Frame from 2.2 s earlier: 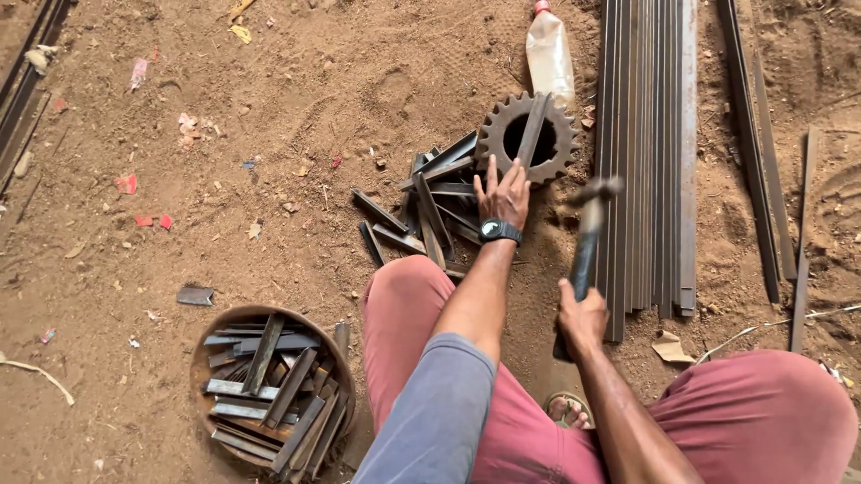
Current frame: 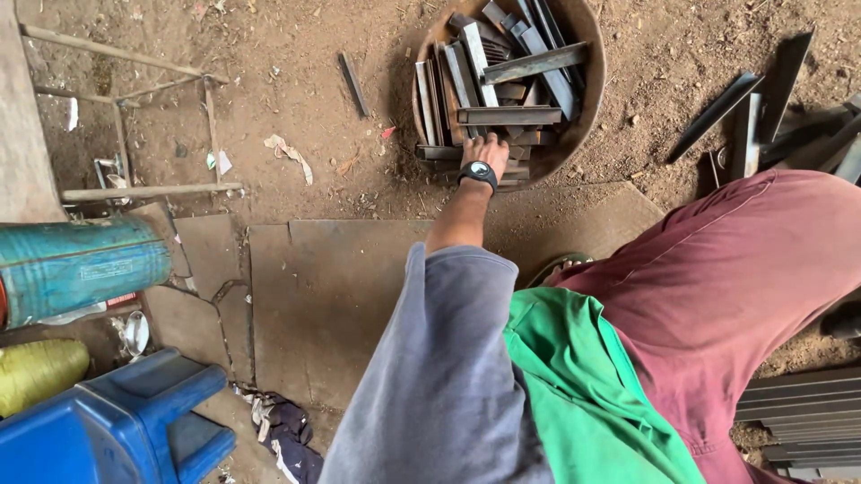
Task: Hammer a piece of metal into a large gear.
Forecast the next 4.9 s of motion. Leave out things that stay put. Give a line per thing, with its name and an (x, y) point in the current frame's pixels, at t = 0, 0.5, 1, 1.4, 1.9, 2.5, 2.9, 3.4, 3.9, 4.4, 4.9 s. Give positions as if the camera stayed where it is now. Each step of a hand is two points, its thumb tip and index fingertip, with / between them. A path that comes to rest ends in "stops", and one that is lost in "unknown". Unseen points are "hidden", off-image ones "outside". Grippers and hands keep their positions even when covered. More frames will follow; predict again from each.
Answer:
short angle iron piece: (509, 117) (533, 128) (627, 88) outside outside outside outside outside outside outside outside
left hand: (493, 156)/(498, 145) (503, 118)/(505, 103) (630, 94)/(624, 80) outside outside outside outside outside outside outside outside

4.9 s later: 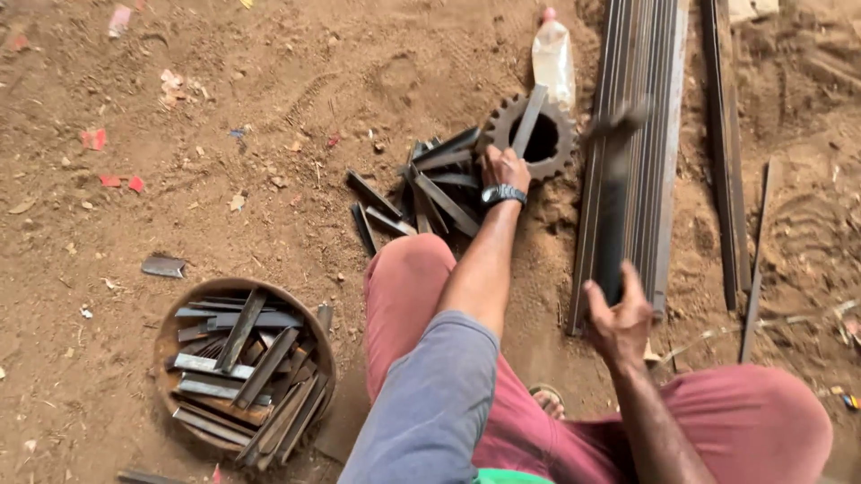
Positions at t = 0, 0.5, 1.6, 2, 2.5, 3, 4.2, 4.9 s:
ball-peen hammer with dark handle: (612, 222) (589, 152) (559, 265) (557, 268) (555, 271) (638, 196) (550, 252) (547, 261)
short angle iron piece: (529, 122) (528, 114) (526, 126) (534, 122) (531, 129) (528, 138) (530, 118) (476, 146)
left hand: (520, 156)/(511, 156) (518, 153)/(508, 154) (527, 140)/(527, 138) (532, 125)/(533, 121) (525, 147)/(524, 142) (513, 176)/(514, 164) (538, 119)/(536, 124) (474, 155)/(464, 156)
right hand: (590, 280)/(625, 259) (564, 224)/(582, 216) (551, 301)/(559, 308) (547, 307)/(556, 314) (545, 310)/(555, 316) (578, 276)/(593, 273) (547, 290)/(569, 272) (549, 288)/(568, 279)

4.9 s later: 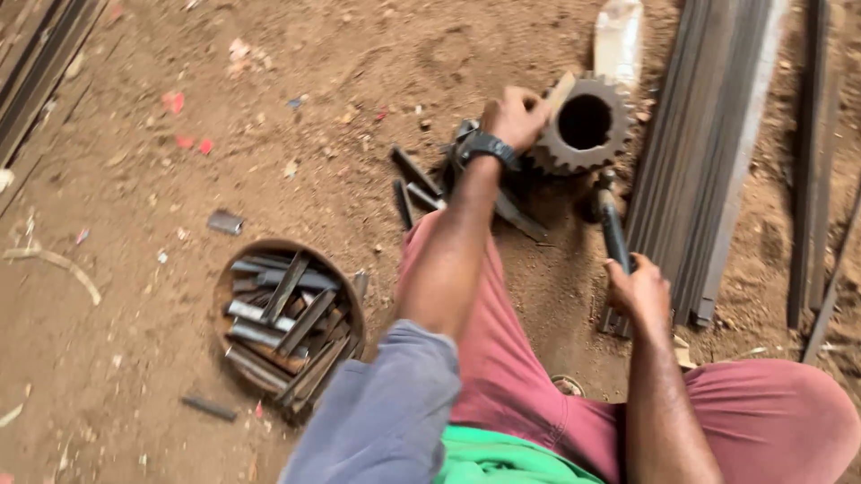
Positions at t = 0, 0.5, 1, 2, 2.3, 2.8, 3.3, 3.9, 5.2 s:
ball-peen hammer with dark handle: (613, 235) (614, 226) (614, 220) (612, 210) (589, 226) (588, 183) (619, 225) (618, 232) (648, 240)
short angle iron piece: (554, 100) (462, 175) stops
short angle iron piece: hidden hidden hidden (287, 299) (334, 227) (543, 132) (562, 125) (583, 117) (576, 108)
left hand: (550, 109)/(538, 110) (327, 324)/(310, 322) (307, 331)/(296, 316) (300, 300)/(287, 298) (346, 241)/(343, 217) (540, 172)/(544, 151) (562, 150)/(562, 136) (582, 118)/(594, 126) (574, 161)/(565, 140)
right hand: (610, 264)/(634, 257) (621, 237)/(630, 252) unknown

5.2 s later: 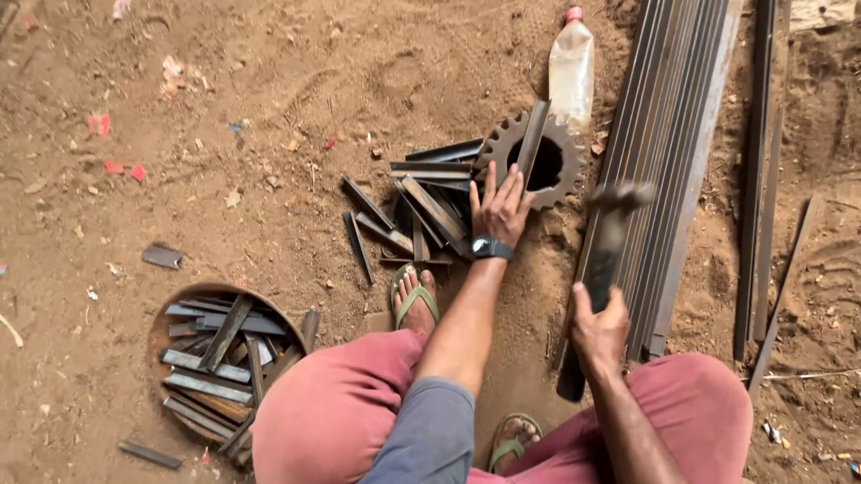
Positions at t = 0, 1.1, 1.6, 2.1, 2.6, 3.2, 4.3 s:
ball-peen hammer with dark handle: (600, 276) (588, 184) (575, 275) (550, 277) (579, 274) (602, 233) (536, 281)
short angle iron piece: (530, 140) (525, 139) (519, 148) (521, 127) (515, 131) (508, 130) (522, 113)
left hand: (530, 193)/(520, 172) (511, 197)/(512, 177) (518, 185)/(516, 180) (521, 143)/(520, 151) (513, 185)/(505, 168) (507, 183)/(502, 169) (532, 131)/(518, 132)
right hand: (578, 290)/(598, 291) (564, 209)/(568, 213) (562, 279)/(565, 283) (541, 285)/(549, 287) (558, 278)/(566, 288) (570, 256)/(574, 260) (526, 289)/(533, 293)

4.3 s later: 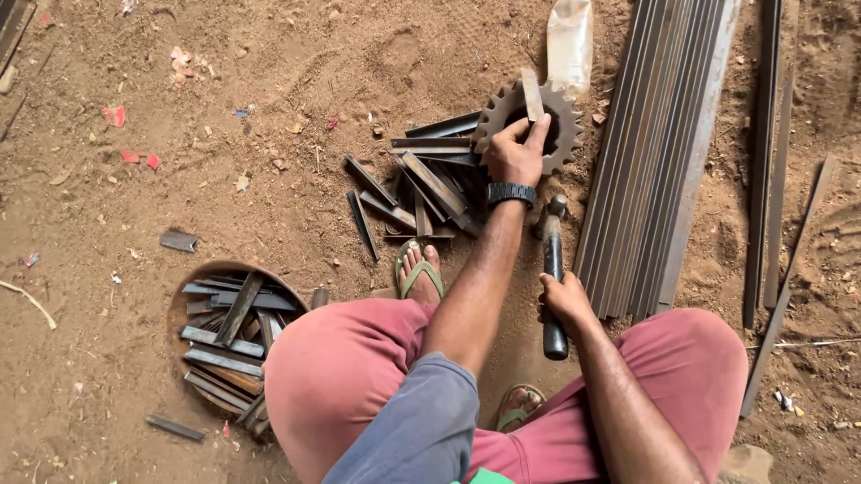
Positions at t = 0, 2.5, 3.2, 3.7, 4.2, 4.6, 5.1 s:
ball-peen hammer with dark handle: (553, 269) (596, 265) (608, 266) (626, 261) (591, 318) (655, 282) (665, 254)
short angle iron piece: (533, 100) hidden (448, 187) stops
short angle iron piece: hidden (317, 333) (559, 155) (565, 125) (551, 154) stops
left hand: (543, 117)/(531, 120) (330, 344)/(340, 343) (555, 173)/(562, 184) (559, 131)/(571, 149) (535, 197)/(532, 177) (530, 209)/(532, 188) (527, 205)/(528, 185)
right hand: (543, 276)/(551, 281) (598, 266)/(612, 256) (613, 284)/(614, 271) (648, 276)/(650, 268) (583, 343)/(589, 337) (611, 335)/(622, 325) (613, 299)/(622, 299)

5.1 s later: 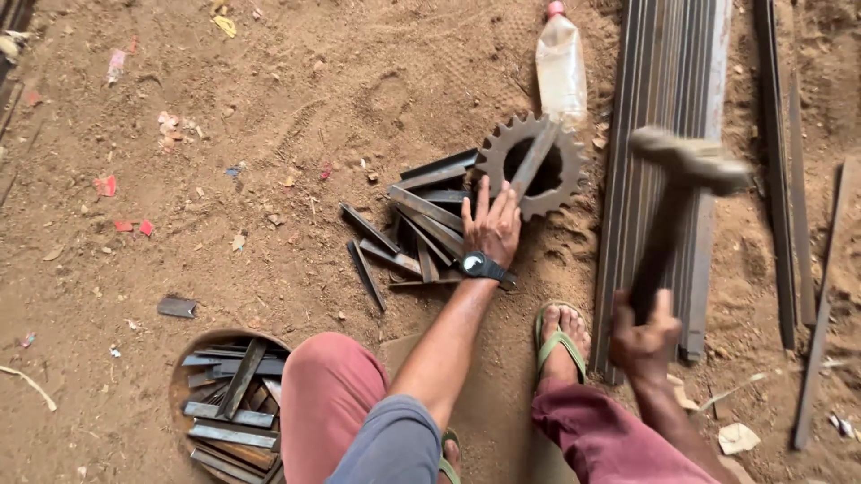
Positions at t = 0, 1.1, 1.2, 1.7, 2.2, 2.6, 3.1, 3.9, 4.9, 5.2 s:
ball-peen hammer with dark handle: (662, 242) (602, 278) (602, 276) (713, 271) (626, 180) (616, 274) (594, 278) (591, 284) (633, 279) (718, 311)
short angle iron piece: (534, 159) (533, 144) (531, 146) (527, 152) (535, 157) (526, 146) (532, 111) (554, 124) (541, 141) (544, 138)
left hand: (513, 209)/(511, 189) (546, 169)/(515, 152) (543, 183)/(511, 161) (521, 199)/(508, 191) (515, 201)/(512, 201) (530, 190)/(511, 181) (532, 131)/(518, 121) (556, 158)/(556, 154) (531, 192)/(524, 175) (531, 192)/(526, 178)
right hand: (615, 296)/(625, 295) (589, 316)/(612, 311) (590, 315)/(614, 311) (649, 318)/(658, 313) (606, 257)/(618, 250) (609, 316)/(629, 305) (590, 320)/(609, 302) (586, 324)/(605, 306) (618, 334)/(629, 329) (632, 295)/(627, 289)

